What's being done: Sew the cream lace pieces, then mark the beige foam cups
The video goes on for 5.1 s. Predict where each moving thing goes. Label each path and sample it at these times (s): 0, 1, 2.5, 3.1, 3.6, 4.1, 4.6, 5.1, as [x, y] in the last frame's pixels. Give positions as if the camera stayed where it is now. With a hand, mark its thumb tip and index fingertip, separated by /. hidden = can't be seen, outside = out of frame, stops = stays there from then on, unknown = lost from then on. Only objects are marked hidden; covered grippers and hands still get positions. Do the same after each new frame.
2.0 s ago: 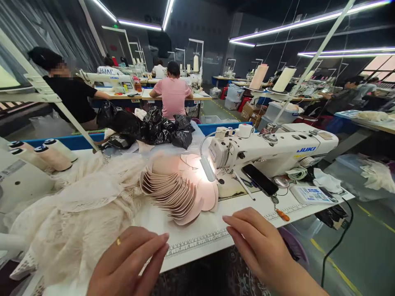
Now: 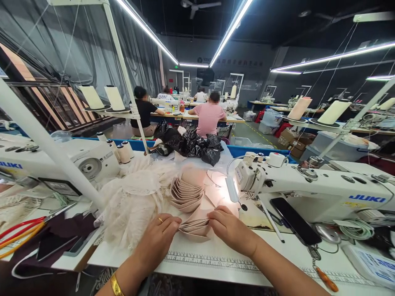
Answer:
thick stack of beige foam cups: [196, 225] [200, 245] [263, 244] [265, 237] [275, 243] stops
small stack of beige foam cups: [195, 234] [185, 259] [178, 235] [181, 232] stops
beige foam cup: [230, 210] [230, 210] [230, 210] [230, 211] [231, 253] [228, 242] [183, 232] [178, 227]
left hand: [173, 224]/[180, 229] [161, 246]/[165, 257] [169, 234]/[166, 239] [226, 232]/[237, 229] [224, 231]/[219, 225] [216, 223]/[212, 227] [178, 226]/[172, 231] [161, 221]/[156, 223]
right hand: [214, 221]/[208, 228] [228, 245]/[220, 248] [273, 239]/[266, 240] [271, 243]/[263, 239] [242, 254]/[231, 244] [241, 256]/[232, 244] [278, 243]/[273, 232] [236, 224]/[226, 205]

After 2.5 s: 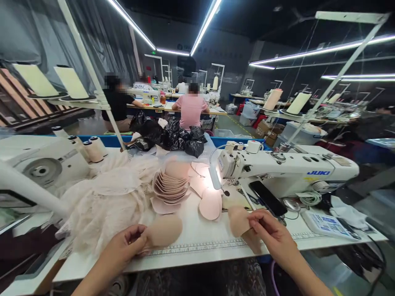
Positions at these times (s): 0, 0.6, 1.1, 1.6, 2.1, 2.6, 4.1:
thick stack of beige foam cups: [243, 224] [245, 218] [252, 221] stops
beige foam cup: [210, 205] [217, 199] [219, 238] [214, 229] [167, 227] [163, 223] hidden
beige foam cup: [200, 183] [200, 183] [200, 183] [200, 183] [200, 183] [200, 183] [178, 220]
left hand: [152, 232]/[150, 236] [211, 219]/[221, 215] [207, 219]/[203, 214] [200, 212]/[196, 217] [161, 222]/[156, 228] [144, 219]/[138, 222] [176, 222]/[174, 214]
right hand: [251, 219]/[246, 221] [249, 223]/[243, 220] [224, 237]/[215, 230] [224, 239]/[216, 230] [255, 222]/[251, 212] [220, 211]/[211, 195] [217, 206]/[214, 204]

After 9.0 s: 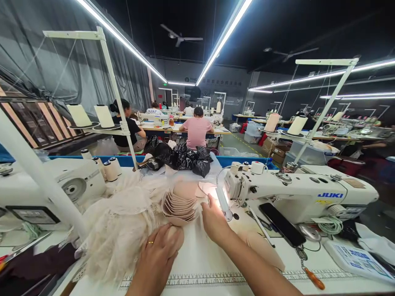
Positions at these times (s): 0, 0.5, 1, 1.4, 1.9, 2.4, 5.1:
white marker pen with purple cap: [260, 226] [260, 226] [260, 226] [260, 226] [260, 226] [260, 226] [252, 283]
thick stack of beige foam cups: [262, 248] [262, 248] [262, 248] [262, 248] [262, 248] [262, 248] outside
a few nested beige foam cups: [204, 190] [201, 194] [203, 249] [221, 264] [219, 262] [231, 267] hidden
left hand: [169, 246]/[180, 232] [170, 251]/[179, 232] [194, 273]/[185, 236] [209, 275]/[210, 259] [206, 263]/[205, 249] [212, 270]/[210, 260] outside
right hand: [201, 212]/[200, 209] [195, 200]/[194, 189] [222, 255]/[219, 252] [241, 247]/[235, 232] [274, 244]/[274, 244] [250, 250]/[241, 254] [273, 289]/[258, 284]

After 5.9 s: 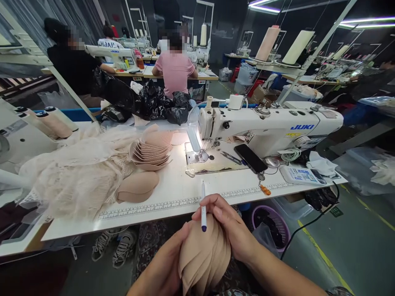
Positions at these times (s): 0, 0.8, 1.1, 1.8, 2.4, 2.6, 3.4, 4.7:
white marker pen with purple cap: [204, 206] [215, 201] [211, 201] [220, 216] [223, 206] [233, 199] [240, 190] [232, 195]
thick stack of beige foam cups: [204, 255] [206, 251] [204, 247] [191, 219] [208, 235] [202, 232] [193, 228] [193, 233]
left hand: [192, 223]/[207, 220] [188, 223]/[198, 214] [187, 221]/[202, 216] [172, 206]/[177, 193] [188, 221]/[199, 213] [180, 218]/[191, 207] [179, 241]/[182, 203] [179, 245]/[184, 210]
right hand: [214, 207]/[203, 206] [223, 206]/[219, 204] [217, 207]/[213, 203] [209, 225]/[210, 227] [230, 217]/[220, 213] [236, 210]/[236, 208] [238, 187]/[231, 193] [230, 192]/[225, 205]

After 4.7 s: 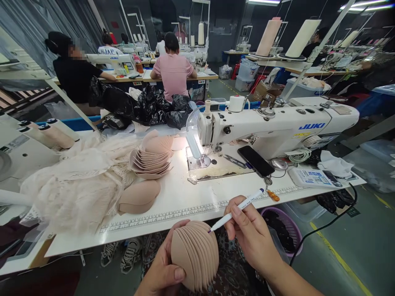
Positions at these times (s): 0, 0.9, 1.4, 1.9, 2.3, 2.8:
white marker pen with purple cap: [236, 210] [235, 217] [233, 217] [230, 221] stops
right hand: [234, 205]/[230, 219] [232, 211]/[227, 225] [229, 213]/[223, 228] [227, 216]/[221, 229] [228, 220]/[221, 232] [226, 223]/[219, 235]

